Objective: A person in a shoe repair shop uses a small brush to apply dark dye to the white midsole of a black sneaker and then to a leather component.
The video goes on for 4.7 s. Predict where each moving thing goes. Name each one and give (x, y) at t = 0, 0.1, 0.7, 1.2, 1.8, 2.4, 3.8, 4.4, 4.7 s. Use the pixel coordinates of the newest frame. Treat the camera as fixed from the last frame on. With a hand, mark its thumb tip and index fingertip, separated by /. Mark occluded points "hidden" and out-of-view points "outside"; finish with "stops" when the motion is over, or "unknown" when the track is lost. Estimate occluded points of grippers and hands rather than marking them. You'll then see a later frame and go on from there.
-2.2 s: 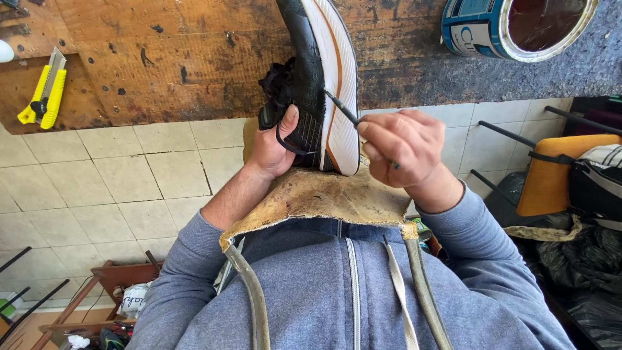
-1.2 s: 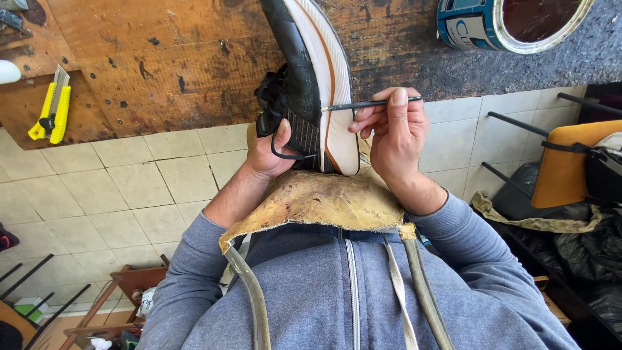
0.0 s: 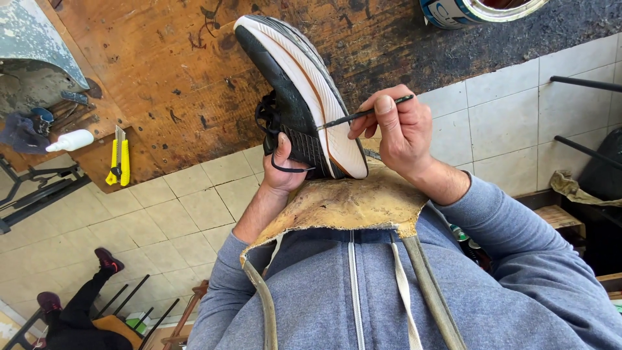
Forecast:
small thin paintbrush: (365, 113) (365, 112) (366, 87) (366, 100) (358, 122) (357, 132) (368, 146) (387, 129) (386, 134)
left hand: (283, 133)/(297, 115) (284, 133)/(297, 115) (284, 133)/(294, 113) (279, 131)/(297, 115) (287, 137)/(308, 118) (318, 139)/(332, 130) (278, 124)/(309, 112) (301, 129)/(282, 103) (300, 131)/(283, 107)
right hand: (381, 98)/(366, 108) (384, 95)/(365, 105) (395, 68)/(373, 78) (398, 87)/(372, 94) (370, 127)/(372, 116) (359, 143)/(362, 136) (384, 149)/(383, 146) (402, 136)/(393, 134) (380, 139)/(390, 140)

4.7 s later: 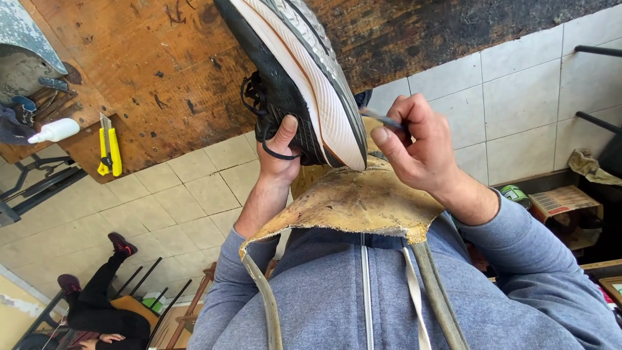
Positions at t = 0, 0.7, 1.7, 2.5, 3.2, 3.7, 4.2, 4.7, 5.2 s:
black sneaker with white midsole: (297, 80) (295, 79) (308, 89) (305, 86) (306, 83) (303, 89) (305, 89) (305, 85) (318, 79)
small thin paintbrush: (387, 122) (336, 159) (338, 111) (396, 109) (291, 179) (296, 178) (311, 190) (306, 175) (309, 153)
left hand: (295, 117)/(276, 91) (300, 125)/(288, 100) (302, 116)/(291, 91) (298, 122)/(279, 91) (282, 122)/(292, 108) (272, 127)/(303, 105) (273, 128)/(303, 105) (279, 130)/(311, 105) (288, 121)/(316, 89)
right hand: (380, 127)/(392, 128) (334, 154)/(321, 126) (358, 113)/(349, 109) (381, 134)/(405, 128) (316, 176)/(290, 131) (321, 178)/(299, 132) (335, 195)/(311, 150) (336, 170)/(307, 128) (329, 151)/(312, 107)

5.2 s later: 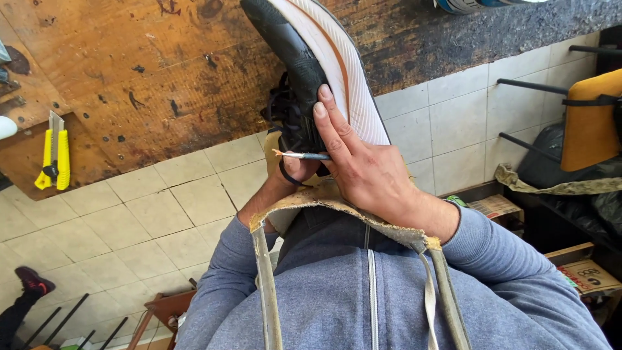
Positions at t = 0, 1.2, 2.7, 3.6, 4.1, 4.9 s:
black sneaker with white midsole: (321, 83) (318, 69) (325, 66) (330, 83) (317, 87) (316, 86)
small thin paintbrush: (313, 157) (321, 130) (327, 144) (326, 171) (408, 121) (406, 101)
left hand: (287, 124)/(311, 95) (265, 118)/(279, 95) (280, 114)/(287, 98) (324, 106)/(326, 90) (339, 136)/(323, 116) (332, 145)/(315, 115)
right hand: (331, 155)/(320, 108) (328, 128)/(311, 84) (337, 143)/(327, 95) (358, 167)/(333, 130) (371, 127)/(390, 87) (371, 122)/(387, 87)

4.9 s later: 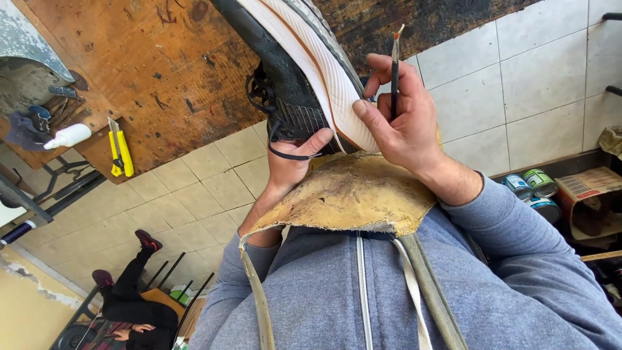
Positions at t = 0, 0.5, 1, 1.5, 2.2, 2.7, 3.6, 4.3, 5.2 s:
small thin paintbrush: (396, 74) (394, 73) (371, 91) (369, 93) (363, 90) (360, 88) (355, 90) stops
left hand: (327, 128)/(309, 98) (334, 140)/(331, 118) (345, 142)/(336, 115) (352, 130)/(339, 124) (326, 147)/(325, 128) (340, 132)/(327, 105) (341, 131)/(322, 99) (323, 123)/(308, 116) (337, 137)/(331, 112)
right hand: (358, 102)/(373, 61) (358, 103)/(372, 62) (360, 101)/(365, 78) (361, 101)/(363, 76) (360, 99)/(358, 74) (358, 100)/(355, 74) (357, 99)/(354, 81) stops

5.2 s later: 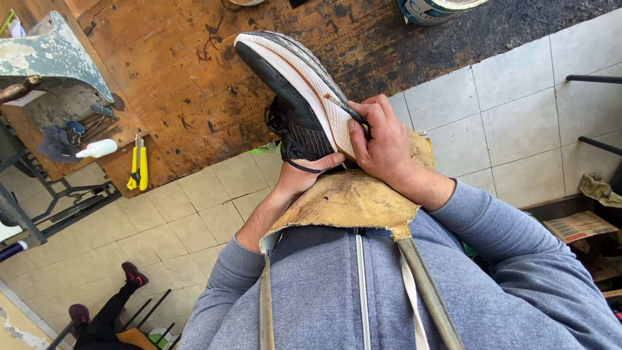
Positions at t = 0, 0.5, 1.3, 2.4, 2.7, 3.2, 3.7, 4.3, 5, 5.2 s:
left hand: (337, 152)/(333, 131) (338, 152)/(330, 128) (335, 148)/(327, 125) (338, 164)/(338, 146) (335, 158)/(335, 142) (328, 147)/(318, 124) (314, 132)/(303, 118) (315, 138)/(302, 120) (321, 144)/(312, 140) (319, 140)/(309, 138)

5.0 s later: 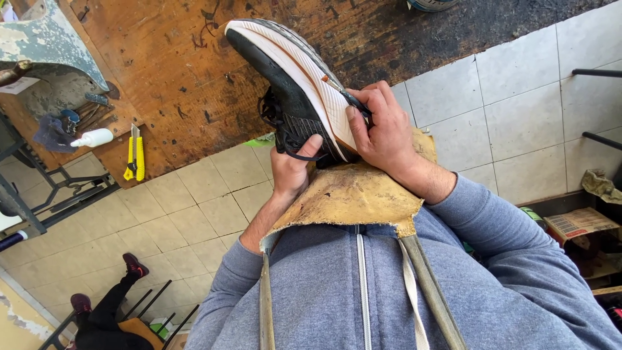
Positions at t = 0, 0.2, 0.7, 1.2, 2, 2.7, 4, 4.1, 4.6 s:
left hand: (321, 135)/(312, 130) (319, 131)/(309, 128) (327, 146)/(319, 127) (340, 140)/(331, 119) (343, 137)/(326, 120) (347, 150)/(343, 129) (320, 122)/(303, 102) (323, 125)/(305, 105) (323, 140)/(315, 123)

